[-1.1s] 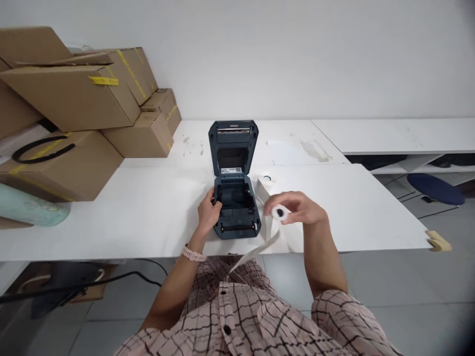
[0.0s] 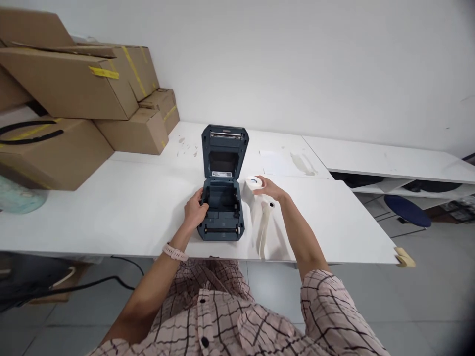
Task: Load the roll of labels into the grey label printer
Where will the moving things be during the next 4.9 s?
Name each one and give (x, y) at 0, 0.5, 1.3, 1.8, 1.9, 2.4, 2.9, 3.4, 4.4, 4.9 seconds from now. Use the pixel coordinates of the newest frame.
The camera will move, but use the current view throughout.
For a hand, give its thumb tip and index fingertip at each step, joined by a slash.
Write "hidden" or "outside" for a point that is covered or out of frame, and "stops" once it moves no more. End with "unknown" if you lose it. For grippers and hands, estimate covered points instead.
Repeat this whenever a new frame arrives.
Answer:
grey label printer: (222, 186) (225, 178) (224, 184) (223, 185) (223, 185) (220, 206) stops
large wide label roll: (254, 185) (219, 195) (222, 198) stops
left hand: (206, 206)/(204, 188) (205, 206)/(206, 188) (205, 205)/(206, 188) (214, 230)/(200, 211) (214, 233)/(200, 215) (196, 218)/(183, 200) (212, 219)/(206, 203) (208, 242)/(199, 227) (208, 233)/(199, 212) (198, 223)/(197, 204)
right hand: (252, 192)/(251, 180) (216, 206)/(214, 190) (210, 243)/(208, 228) (236, 193)/(236, 176) (245, 151)/(250, 137) (236, 206)/(234, 196) (233, 221)/(244, 206) (235, 221)/(244, 205) (232, 229)/(241, 210) (245, 227)/(247, 208)

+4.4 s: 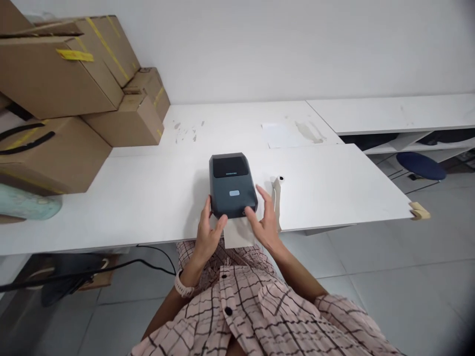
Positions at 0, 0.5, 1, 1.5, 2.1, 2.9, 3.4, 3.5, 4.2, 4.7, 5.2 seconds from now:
grey label printer: (232, 186) (233, 183) (230, 163) (229, 158) (230, 165) stops
small narrow paper roll: (280, 181) (280, 181) (280, 181) (280, 181) (280, 181) (280, 180) (232, 177) (229, 183) stops
large wide label roll: (230, 177) (230, 177) (230, 177) (228, 177) (261, 159) (262, 166) stops
left hand: (223, 212)/(209, 193) (211, 203)/(207, 186) (216, 183)/(210, 172) (216, 186)/(213, 175) (215, 186)/(212, 174) (216, 186)/(212, 174) (216, 186)/(212, 174) (217, 186)/(212, 174) (222, 181)/(211, 171) (223, 188)/(215, 178) (221, 209)/(213, 196)
right hand: (247, 204)/(252, 184) (259, 200)/(258, 182) (235, 128)/(253, 101) (226, 179)/(217, 164) (259, 173)/(245, 142) (280, 184)/(273, 174) (231, 181)/(222, 175) (228, 185)/(219, 179) (226, 214)/(216, 207) (224, 229)/(217, 207) unknown

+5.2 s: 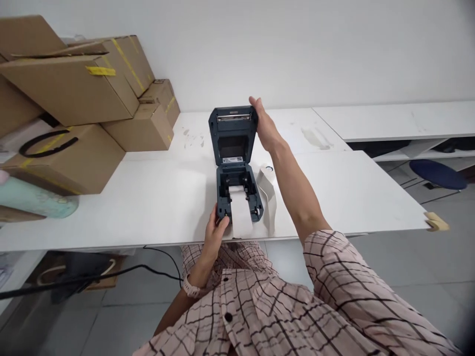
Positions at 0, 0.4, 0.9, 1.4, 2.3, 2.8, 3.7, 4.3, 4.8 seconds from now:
grey label printer: (236, 169) (237, 188) (238, 189) (239, 190) (239, 189) (237, 172) stops
small narrow paper roll: (236, 190) (236, 190) (236, 190) (236, 190) (236, 190) (236, 190) (292, 189) (284, 190) (284, 190)
large wide label roll: (268, 173) (268, 173) (268, 173) (268, 173) (268, 173) (268, 173) (268, 173) (268, 173) (273, 161)
left hand: (227, 214)/(219, 201) (216, 199)/(209, 187) (233, 197)/(222, 184) (243, 225)/(238, 244) (220, 206)/(216, 193) (227, 188)/(217, 173) (222, 192)/(218, 174) stops

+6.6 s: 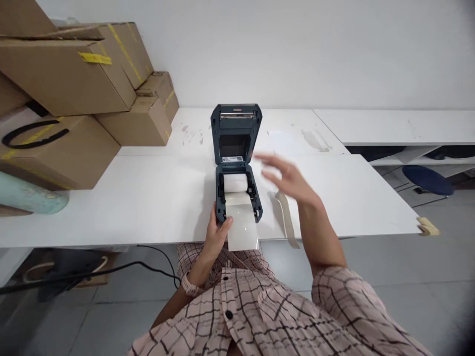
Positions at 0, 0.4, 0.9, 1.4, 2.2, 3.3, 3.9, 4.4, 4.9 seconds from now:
grey label printer: (237, 166) (238, 170) (237, 190) (237, 188) (239, 191) (241, 187) (236, 168) (236, 164) (236, 169)
large wide label roll: (235, 183) (235, 183) (235, 183) (235, 183) (235, 183) (235, 183) (235, 183) (234, 183) (270, 167)
left hand: (231, 214)/(218, 198) (222, 214)/(210, 200) (227, 202)/(220, 189) (227, 207)/(216, 193) (244, 235)/(236, 244) (207, 202)/(213, 187) (222, 191)/(218, 182) stops
right hand: (258, 171)/(249, 155) (267, 124)/(251, 114) (254, 200)/(257, 186) (255, 205)/(258, 189) (252, 207)/(258, 187) (270, 202)/(267, 184) (238, 136)/(250, 106) (231, 195)/(216, 167) (266, 173)/(261, 147)

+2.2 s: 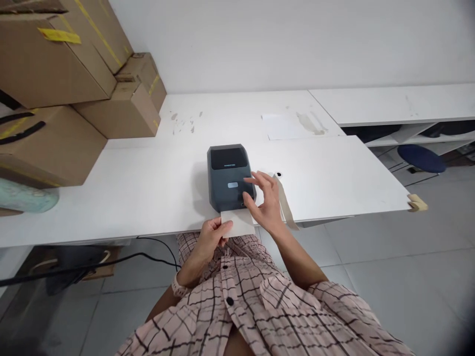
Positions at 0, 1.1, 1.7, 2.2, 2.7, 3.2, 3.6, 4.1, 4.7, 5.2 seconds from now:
grey label printer: (230, 178) (232, 173) (227, 155) stops
small narrow paper roll: (278, 177) (278, 177) (278, 177) (278, 177) (278, 177) (276, 177) (234, 169) (228, 180) stops
large wide label roll: (228, 171) (228, 171) (228, 171) (226, 171) (262, 152) (261, 158) stops
left hand: (237, 221)/(230, 230) (198, 190)/(204, 176) (215, 179)/(211, 171) (214, 180)/(213, 173) (214, 180)/(212, 172) (214, 180)/(212, 172) (214, 180)/(212, 172) (218, 178)/(212, 170) (220, 177)/(213, 166) (222, 177)/(212, 166)
right hand: (245, 194)/(250, 172) (262, 187)/(259, 169) (226, 120)/(236, 84) (225, 183)/(207, 156) (259, 159)/(253, 132) (277, 185)/(272, 172) (236, 176)/(225, 165) (238, 195)/(226, 192) (241, 216)/(223, 203) (243, 211)/(228, 204)

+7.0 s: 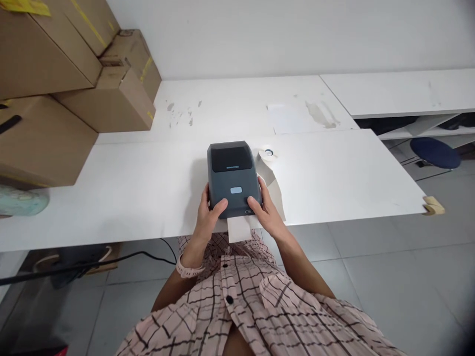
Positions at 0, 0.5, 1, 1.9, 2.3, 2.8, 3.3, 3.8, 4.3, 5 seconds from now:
grey label printer: (233, 180) (233, 181) (233, 182) (236, 178) (231, 157) (231, 155) (229, 157) (228, 157) (229, 155) (228, 150)
small narrow paper roll: (231, 181) (231, 181) (231, 181) (231, 181) (231, 181) (229, 187) (260, 179) (286, 172) (285, 172) hidden
large wide label roll: (267, 157) (267, 157) (267, 157) (267, 157) (267, 157) (267, 157) (267, 157) (267, 157) (270, 156) (228, 172)
left hand: (226, 198)/(213, 180) (210, 223)/(207, 213) (241, 224)/(228, 235) (209, 201)/(205, 179) (220, 178)/(209, 161) (214, 180)/(211, 160) (215, 179)/(210, 163) (216, 179)/(202, 160) (215, 179)/(204, 159) (213, 182)/(203, 160)
right hand: (249, 197)/(258, 175) (247, 197)/(255, 177) (248, 200)/(260, 171) (254, 200)/(265, 167) (247, 134)/(259, 99) (226, 188)/(221, 185) unknown

